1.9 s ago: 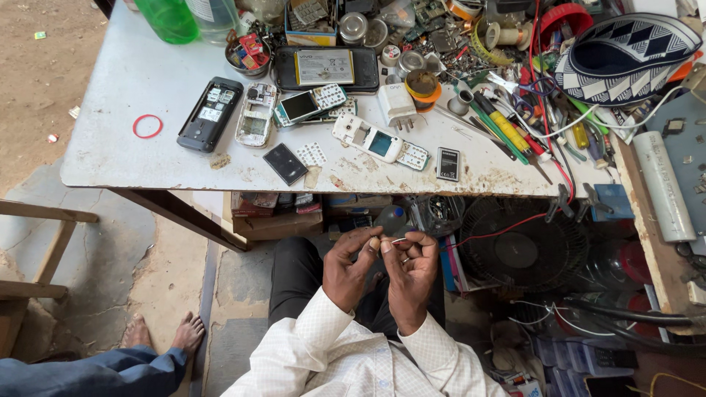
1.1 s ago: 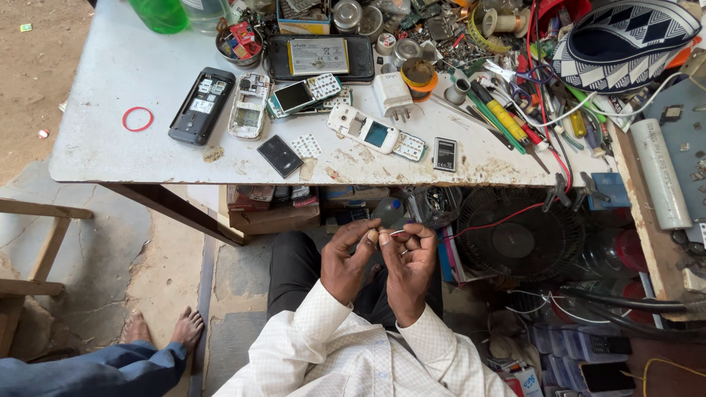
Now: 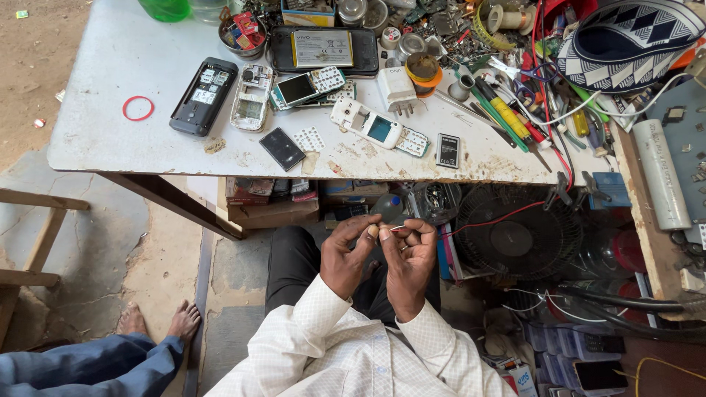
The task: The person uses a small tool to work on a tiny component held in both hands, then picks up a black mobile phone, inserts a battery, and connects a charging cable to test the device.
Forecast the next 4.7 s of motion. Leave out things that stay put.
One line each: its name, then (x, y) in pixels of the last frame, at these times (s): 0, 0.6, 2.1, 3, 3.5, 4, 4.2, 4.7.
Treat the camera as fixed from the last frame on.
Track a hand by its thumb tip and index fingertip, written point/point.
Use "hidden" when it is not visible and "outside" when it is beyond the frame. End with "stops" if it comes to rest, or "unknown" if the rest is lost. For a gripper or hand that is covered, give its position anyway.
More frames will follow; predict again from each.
phone battery with black and white label: (376, 226) (375, 227) (361, 243) (356, 237) (353, 236) (370, 234) (372, 230) (368, 219)
thin red and white wire lead: (396, 228) (395, 227) (377, 245) (375, 241) (373, 239) (393, 236) (391, 232) (389, 219)
left hand: (373, 232)/(377, 219) (372, 232)/(375, 220) (362, 245)/(363, 231) (354, 240)/(358, 225) (352, 240)/(355, 225) (366, 239)/(370, 226) (369, 235)/(372, 219) (365, 224)/(367, 207)
right hand: (387, 234)/(406, 222) (386, 235)/(405, 222) (364, 254)/(383, 245) (363, 250)/(382, 241) (363, 245)/(380, 237) (379, 242)/(400, 229) (381, 237)/(400, 227) (378, 226)/(396, 214)

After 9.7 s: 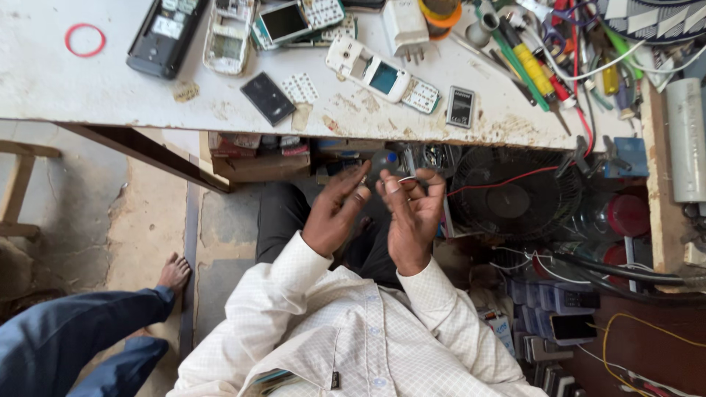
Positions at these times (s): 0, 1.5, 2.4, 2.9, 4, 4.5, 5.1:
phone battery with black and white label: (365, 182) (365, 195) (367, 200) (367, 192) stops
left hand: (366, 191)/(368, 161) (359, 197)/(367, 188) (362, 208)/(364, 174) (363, 196)/(368, 174) stops
right hand: (393, 185)/(415, 170) (382, 198)/(407, 167) (387, 193)/(408, 170) (383, 195)/(408, 177) stops

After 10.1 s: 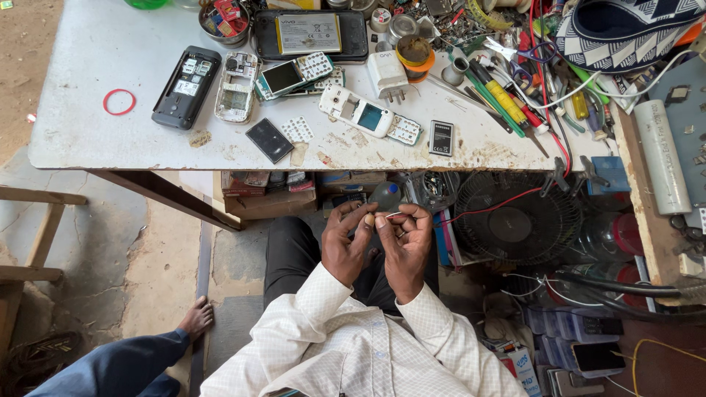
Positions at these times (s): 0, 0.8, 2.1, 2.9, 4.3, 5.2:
phone battery with black and white label: (371, 216) (371, 216) (363, 217) (352, 238) (371, 210) hidden
thin red and white wire lead: (394, 214) (394, 214) (409, 206) (490, 298) hidden hidden
left hand: (369, 219)/(372, 204) (370, 220)/(371, 205) (354, 216)/(364, 201) (358, 241)/(357, 223) (333, 216)/(339, 212) (225, 109)/(156, 29)
right hand: (382, 221)/(400, 207) (382, 223)/(400, 208) (398, 209)/(415, 198) (481, 292)/(493, 282) (380, 212)/(383, 202) (280, 172)/(279, 130)

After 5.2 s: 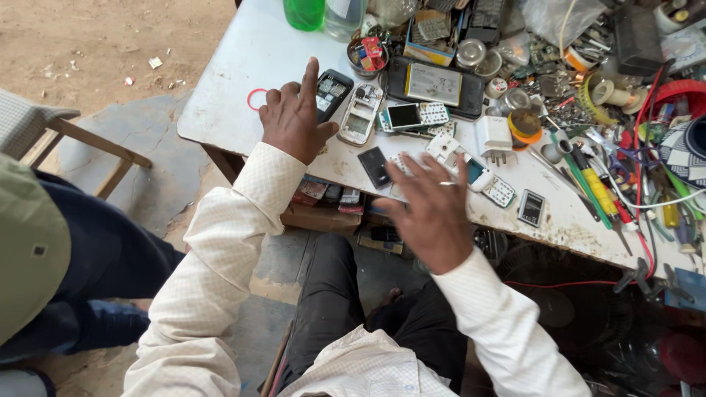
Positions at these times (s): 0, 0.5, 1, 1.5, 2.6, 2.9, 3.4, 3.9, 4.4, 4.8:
black mobile phone with open back: (329, 94) (331, 93) (338, 91) (322, 84) (455, 318) (416, 365) (431, 379) (419, 337) (458, 281) (448, 280)
flat black phone battery: (375, 167) (382, 173) (426, 219) (496, 262) (556, 232) stops
metal tweezers: (580, 194) (580, 194) (580, 194) (580, 194) (580, 194) (580, 194) (627, 254) (456, 367) (481, 321) (454, 295)
left hand: (336, 131)/(310, 53) (321, 115)/(313, 79) (325, 98)/(317, 94) (299, 89)/(298, 68) (429, 331)/(439, 315) (390, 347)/(401, 343) outside/(426, 390) (400, 352)/(426, 315) (437, 303)/(455, 249) (430, 309)/(448, 251)
right hand: (378, 203)/(391, 166) (395, 188)/(391, 174) (438, 231)/(438, 205) (506, 269)/(521, 248) (544, 272)/(610, 219) (568, 268)/(597, 224) (622, 286)/(636, 255) (454, 375)/(455, 363) (485, 334)/(480, 315) (462, 302)/(466, 293)

